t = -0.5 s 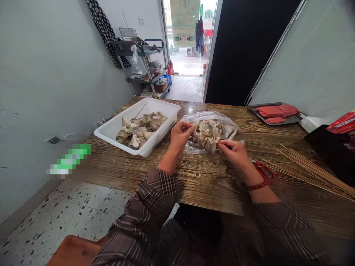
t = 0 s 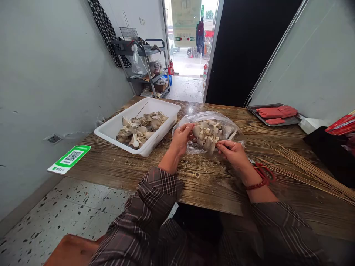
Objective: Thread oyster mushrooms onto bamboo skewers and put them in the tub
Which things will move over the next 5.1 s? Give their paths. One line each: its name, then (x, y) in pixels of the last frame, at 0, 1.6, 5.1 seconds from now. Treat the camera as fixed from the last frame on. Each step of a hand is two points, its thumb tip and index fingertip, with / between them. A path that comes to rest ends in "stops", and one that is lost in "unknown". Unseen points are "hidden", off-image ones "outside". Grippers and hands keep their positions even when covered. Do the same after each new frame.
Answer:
bamboo skewer of oyster mushrooms: (207, 136) (214, 126) (146, 121)
right hand: (216, 144)/(214, 147) (230, 137)/(225, 137) (129, 125)/(130, 126)

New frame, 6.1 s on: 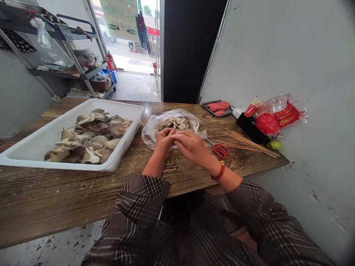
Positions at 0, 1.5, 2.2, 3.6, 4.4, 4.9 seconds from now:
bamboo skewer: hidden (192, 146) (193, 144) (190, 143) (188, 141) (188, 139)
left hand: (177, 129)/(177, 132) (165, 135)/(169, 132) (172, 131)/(169, 130) (175, 131)/(168, 129) (176, 128)/(174, 130) (173, 130)/(170, 130)
right hand: (175, 141)/(168, 139) (182, 135)/(181, 139) (185, 136)/(182, 139) (184, 138)/(181, 141) (184, 139)/(181, 142) (185, 136)/(181, 139)

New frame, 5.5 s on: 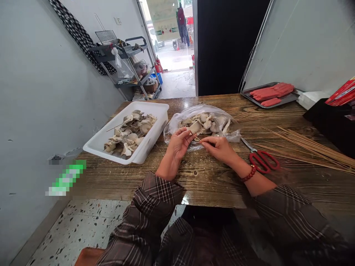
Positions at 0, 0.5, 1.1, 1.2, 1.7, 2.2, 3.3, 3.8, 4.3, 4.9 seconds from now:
bamboo skewer: (205, 144) (205, 141) (206, 140) (207, 140) (207, 140) (205, 141) (211, 131) (208, 133) (206, 138) (206, 138)
oyster mushroom piece: (195, 129) (198, 130) (199, 129) (199, 129) (203, 131) (197, 130) (204, 130) (205, 129) (203, 132) (204, 132)
left hand: (192, 131)/(187, 129) (195, 131)/(190, 131) (196, 131)/(191, 131) (197, 131)/(191, 132) (200, 133)/(196, 134) (194, 130)/(190, 129) (188, 128)/(188, 126) (191, 135)/(192, 136) (189, 126)/(186, 128) (193, 133)/(192, 129)
right hand: (202, 143)/(198, 145) (204, 141)/(200, 143) (204, 141)/(200, 142) (204, 141)/(200, 142) (204, 140)/(202, 143) (201, 141)/(199, 143) (213, 131)/(210, 132) (209, 135)/(206, 137) (205, 139)/(203, 142) (206, 139)/(204, 142)

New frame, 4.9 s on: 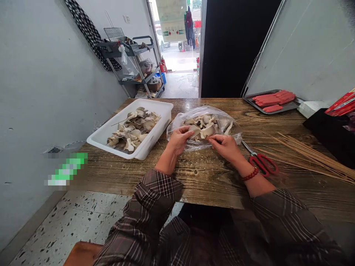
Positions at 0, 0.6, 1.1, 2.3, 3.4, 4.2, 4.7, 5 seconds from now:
bamboo skewer: (209, 138) (208, 140) (207, 140) (206, 139) (205, 140) (214, 132) stops
oyster mushroom piece: (207, 132) (206, 133) (205, 134) (207, 132) (203, 133) (211, 127) stops
gray oyster mushroom piece: (194, 131) (189, 128) (188, 128) (193, 134) (194, 137) (201, 128) (199, 129) (199, 130)
left hand: (197, 132)/(195, 128) (189, 127)/(186, 124) (189, 127)/(182, 126) (199, 133)/(194, 129) (199, 131)/(195, 134) (186, 133)/(189, 130) (188, 134)/(189, 134) (190, 128)/(187, 124)
right hand: (208, 140)/(205, 142) (207, 141)/(204, 144) (207, 142)/(203, 144) (207, 139)/(204, 143) (206, 143)/(200, 142) (217, 134)/(212, 132) (216, 136)/(210, 133) (215, 136)/(211, 134)

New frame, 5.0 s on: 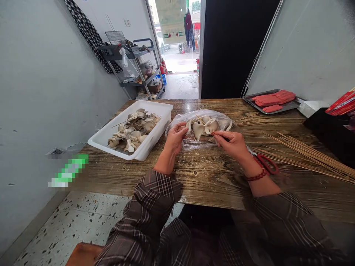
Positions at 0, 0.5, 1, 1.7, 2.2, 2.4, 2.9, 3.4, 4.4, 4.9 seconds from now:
bamboo skewer: (212, 134) (207, 141) (207, 141) (207, 141) (208, 140) (208, 140) (208, 140) (209, 140) (216, 143) (210, 145)
oyster mushroom piece: (210, 129) (205, 135) (205, 135) (206, 135) (206, 134) (206, 134) (206, 134) (206, 133) (213, 137) (210, 137)
gray oyster mushroom piece: (198, 131) (194, 142) (195, 142) (194, 141) (194, 140) (195, 140) (195, 140) (195, 139) (203, 144) (200, 142)
small oyster mushroom piece: (188, 126) (185, 126) (185, 125) (186, 123) (187, 124) (188, 121) (188, 121) (189, 121) (206, 129) (202, 129)
left hand: (190, 128)/(186, 125) (185, 125)/(183, 122) (186, 125)/(181, 122) (188, 125)/(184, 122) (189, 124)/(185, 125) (190, 126)/(186, 125) (189, 127)/(186, 126) (191, 128)/(188, 127) (203, 136)/(204, 136) (204, 134)/(203, 139)
right hand: (215, 136)/(210, 135) (210, 144)/(206, 144) (211, 144)/(206, 143) (210, 143)/(205, 143) (211, 143)/(205, 142) (210, 142)/(205, 142) (211, 142)/(206, 142) (211, 142)/(206, 142) (218, 146)/(213, 146) (214, 148)/(208, 145)

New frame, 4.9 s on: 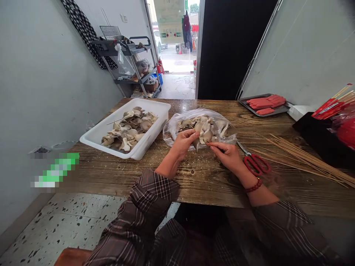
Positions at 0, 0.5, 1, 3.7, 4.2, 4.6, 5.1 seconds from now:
bamboo skewer: (207, 144) (210, 145) (245, 125) (226, 130) (228, 130) (224, 132) (227, 132)
oyster mushroom piece: (207, 137) (208, 139) (249, 120) (226, 124) (228, 126) stops
gray oyster mushroom piece: (197, 141) (200, 144) (233, 118) (214, 127) (219, 126) stops
small oyster mushroom piece: (200, 129) (203, 130) (252, 108) (226, 113) (230, 118) (225, 120) (227, 119)
clear plastic bag of mushrooms: (199, 127) (199, 127) (199, 127) hidden (203, 138) (195, 131) (200, 127)
left hand: (202, 133)/(201, 138) (206, 136)/(204, 141) (194, 129)/(194, 130) unknown
right hand: (211, 147)/(205, 145) (211, 147)/(207, 147) (244, 130)/(241, 127) (229, 133)/(222, 130) stops

